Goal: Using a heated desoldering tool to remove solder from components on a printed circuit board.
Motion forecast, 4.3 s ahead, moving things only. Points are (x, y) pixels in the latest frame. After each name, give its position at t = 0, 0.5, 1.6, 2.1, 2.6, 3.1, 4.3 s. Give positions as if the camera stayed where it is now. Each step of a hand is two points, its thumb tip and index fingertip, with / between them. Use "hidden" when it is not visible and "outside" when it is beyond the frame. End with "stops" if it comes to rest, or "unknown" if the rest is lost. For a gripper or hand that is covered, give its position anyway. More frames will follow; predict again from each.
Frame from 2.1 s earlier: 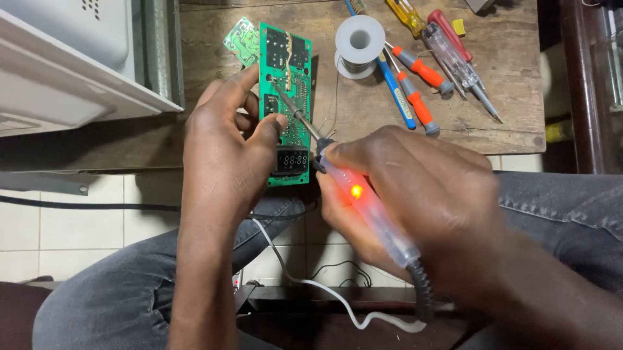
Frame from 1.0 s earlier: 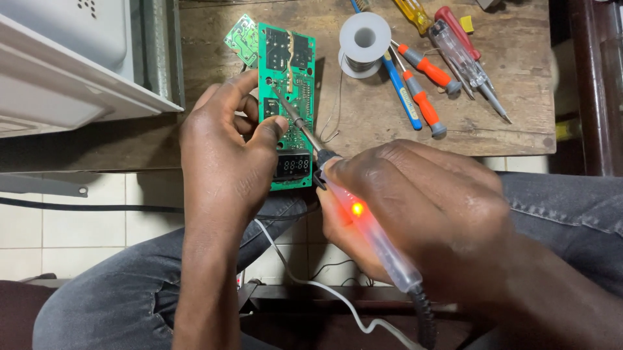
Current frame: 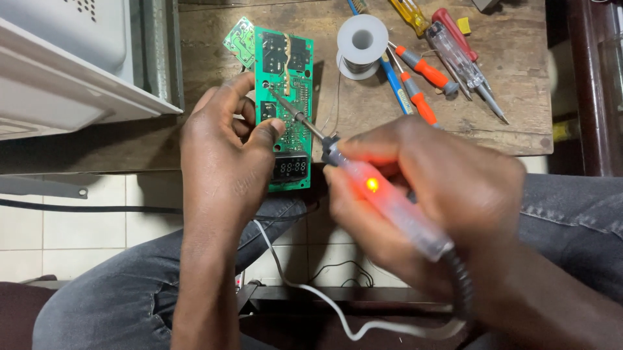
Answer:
long green circuit board with digital display: (284, 108) (288, 97) stops
soldering iron with translucent glowing handle: (364, 178) (421, 140) hidden (328, 186) (326, 188) (322, 187) (480, 214)
left hand: (277, 122)/(261, 79) (278, 114)/(262, 64) (273, 116)/(268, 65) (273, 115)/(270, 69) stops
right hand: (334, 174)/(347, 156) (357, 221)/(369, 212) unknown

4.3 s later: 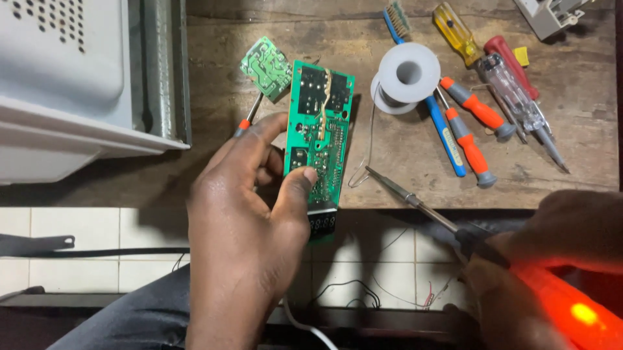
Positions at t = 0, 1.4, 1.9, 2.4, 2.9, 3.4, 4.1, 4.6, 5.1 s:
soldering iron with translucent glowing handle: (521, 269) (531, 251) (534, 250) (536, 249) (499, 245) (480, 258) (470, 258) (471, 258) (466, 258)
right hand: (503, 267)/(523, 273) (506, 246)/(545, 248) unknown

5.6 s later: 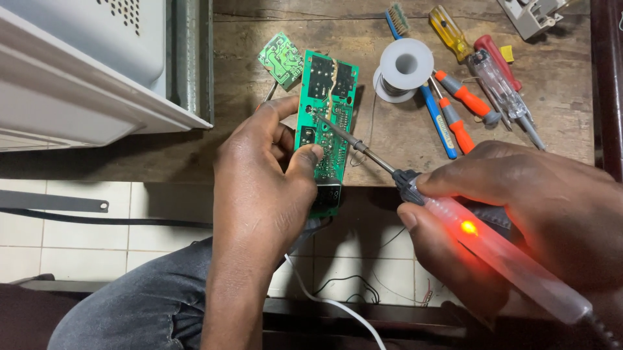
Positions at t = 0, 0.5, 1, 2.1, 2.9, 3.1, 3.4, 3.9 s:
left hand: (313, 148)/(311, 102) (313, 149)/(316, 103) (313, 151)/(315, 103) (312, 149)/(314, 106) (311, 148)/(314, 110) (311, 148)/(312, 110) (312, 147)/(315, 110) (312, 148)/(315, 115)
right hand: (412, 221)/(416, 198) (407, 219)/(412, 190) (407, 220)/(410, 199) (409, 218)/(411, 195) (414, 217)/(415, 190) (411, 216)/(416, 191) (407, 219)/(417, 214) (407, 215)/(416, 194)

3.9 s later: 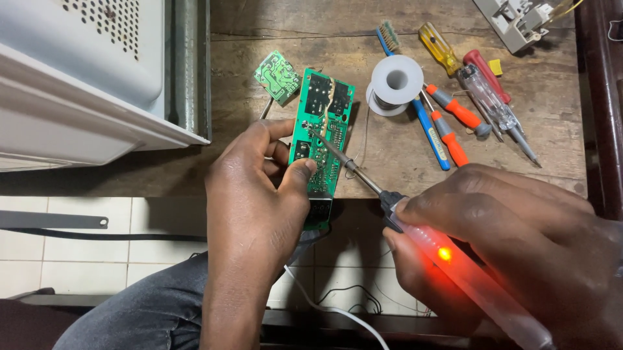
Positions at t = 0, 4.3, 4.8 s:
soldering iron with translucent glowing handle: (434, 242) hidden (472, 218)

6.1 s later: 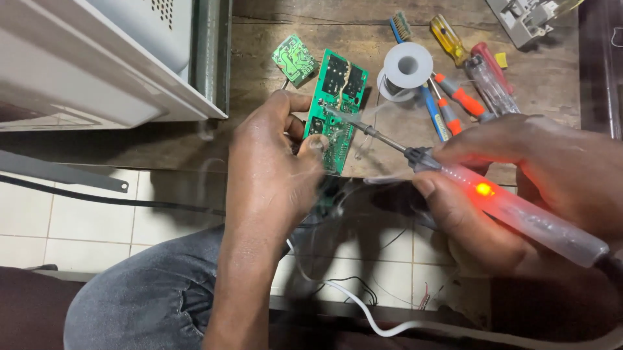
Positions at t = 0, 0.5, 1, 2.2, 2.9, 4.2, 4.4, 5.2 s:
soldering iron with translucent glowing handle: (468, 182) (468, 179) (465, 178) (456, 177) (454, 178) stops
right hand: (434, 190)/(440, 165) (428, 185)/(441, 177) (424, 185)/(445, 165) (418, 176)/(444, 145) (416, 178)/(439, 151) (417, 185)/(437, 156) (414, 179)/(435, 156) (416, 184)/(434, 158)

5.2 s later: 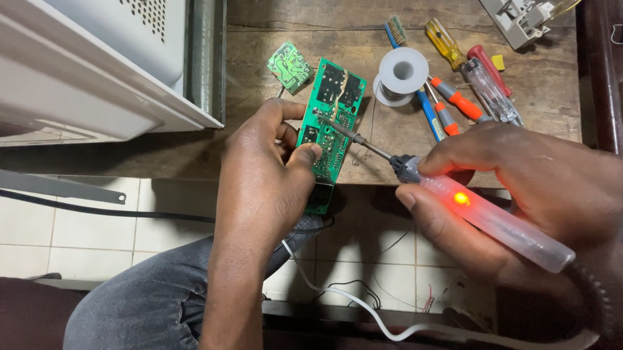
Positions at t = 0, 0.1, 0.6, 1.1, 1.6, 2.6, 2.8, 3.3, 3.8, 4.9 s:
soldering iron with translucent glowing handle: (447, 190) (448, 190) (460, 193) (457, 192) (459, 191) (476, 178) (474, 180) (469, 194) (458, 198) (453, 189)
right hand: (410, 194)/(428, 166) (411, 198)/(427, 172) (421, 203)/(436, 179) (418, 199)/(437, 170) (421, 198)/(438, 171) (435, 181)/(450, 160) (431, 164)/(455, 151) (424, 187)/(449, 175) (415, 197)/(436, 179) (419, 190)/(438, 164)

